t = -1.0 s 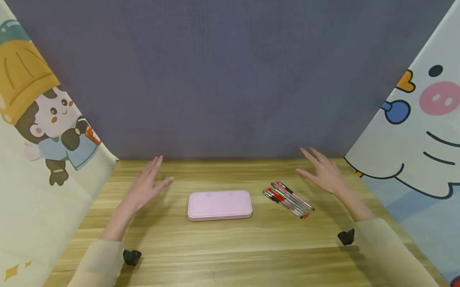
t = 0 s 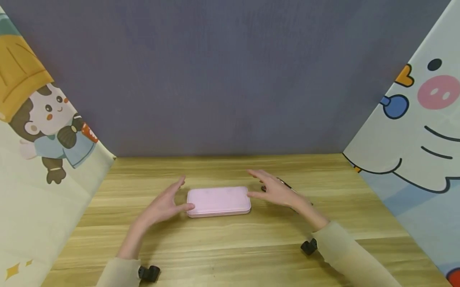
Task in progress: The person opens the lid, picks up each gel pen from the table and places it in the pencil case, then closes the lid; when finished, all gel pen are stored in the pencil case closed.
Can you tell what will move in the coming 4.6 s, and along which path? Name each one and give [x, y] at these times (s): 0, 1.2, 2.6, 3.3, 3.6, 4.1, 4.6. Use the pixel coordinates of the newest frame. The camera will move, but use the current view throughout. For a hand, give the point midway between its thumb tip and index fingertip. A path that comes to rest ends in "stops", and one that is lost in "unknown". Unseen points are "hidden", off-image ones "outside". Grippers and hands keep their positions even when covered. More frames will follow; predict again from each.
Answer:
left hand: [189, 192] [196, 204] stops
right hand: [249, 183] [231, 202] [230, 202] [230, 202] [231, 202] [228, 202] [218, 204]

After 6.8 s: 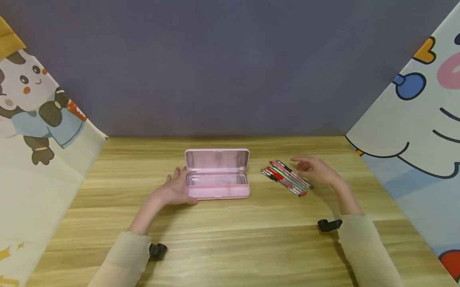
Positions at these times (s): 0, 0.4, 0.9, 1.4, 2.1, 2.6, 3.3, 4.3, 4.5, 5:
black gel pen: [294, 174] [294, 174] [296, 173] [276, 160] [221, 176] [216, 182] stops
pink gel pen: [291, 175] [291, 175] [291, 175] [291, 175] [291, 175] [291, 175] [291, 175] [291, 175] [290, 173] [288, 159]
right hand: [297, 168] [297, 171] [298, 170] [277, 159] [222, 176] [213, 182] [260, 164] [290, 170] [290, 170] [287, 155]

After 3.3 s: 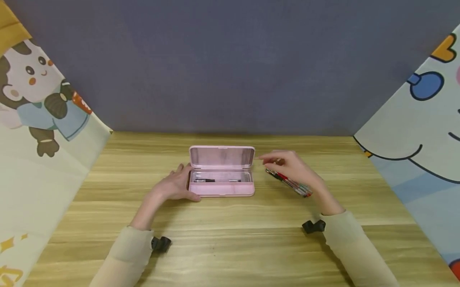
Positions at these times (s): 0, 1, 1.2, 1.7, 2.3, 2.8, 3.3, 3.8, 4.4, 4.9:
pink gel pen: [296, 174] [296, 174] [295, 173] [294, 158] [234, 159] [218, 174] stops
right hand: [264, 163] [295, 170] [295, 170] [293, 155] [231, 160] [213, 176] [212, 179] [246, 164] [292, 166] [293, 171]

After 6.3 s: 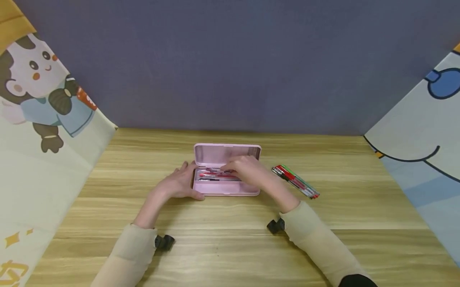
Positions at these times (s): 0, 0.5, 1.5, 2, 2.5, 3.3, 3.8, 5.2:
green gel pen: [299, 179] [299, 179] [299, 179] [299, 179] [299, 179] [300, 167] [249, 169] [230, 170]
right hand: [226, 173] [220, 173] [262, 163] [301, 169] [299, 174] [297, 167] [246, 168] [233, 172]

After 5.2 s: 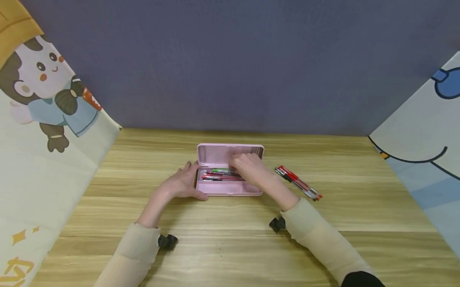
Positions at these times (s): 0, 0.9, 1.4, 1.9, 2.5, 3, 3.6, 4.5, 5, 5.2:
red gel pen: [299, 183] [299, 183] [299, 183] [297, 183] [295, 169] [245, 171] [226, 178] stops
right hand: [236, 173] [285, 164] [296, 175] [296, 178] [291, 166] [242, 170] [224, 178] [265, 164] [298, 167] [299, 171]

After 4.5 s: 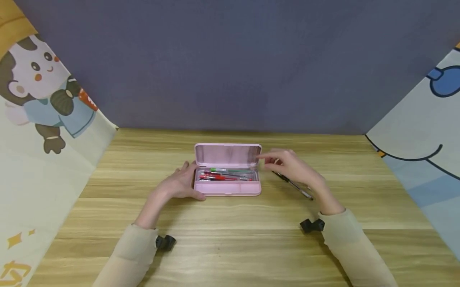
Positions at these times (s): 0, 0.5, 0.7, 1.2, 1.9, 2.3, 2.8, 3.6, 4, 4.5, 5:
red gel pen with clear cap: [298, 180] [298, 180] [298, 180] [298, 178] [264, 170] [233, 173] [226, 178] [223, 182] stops
black gel pen: [293, 183] [293, 183] [293, 183] [293, 183] [293, 183] [293, 183] [293, 183] [293, 183] [293, 183] [282, 200] [276, 194]
right hand: [263, 163] [296, 166] [297, 170] [296, 175] [260, 170] [236, 173] [226, 178] [256, 174] [280, 176] [282, 188] [278, 185]

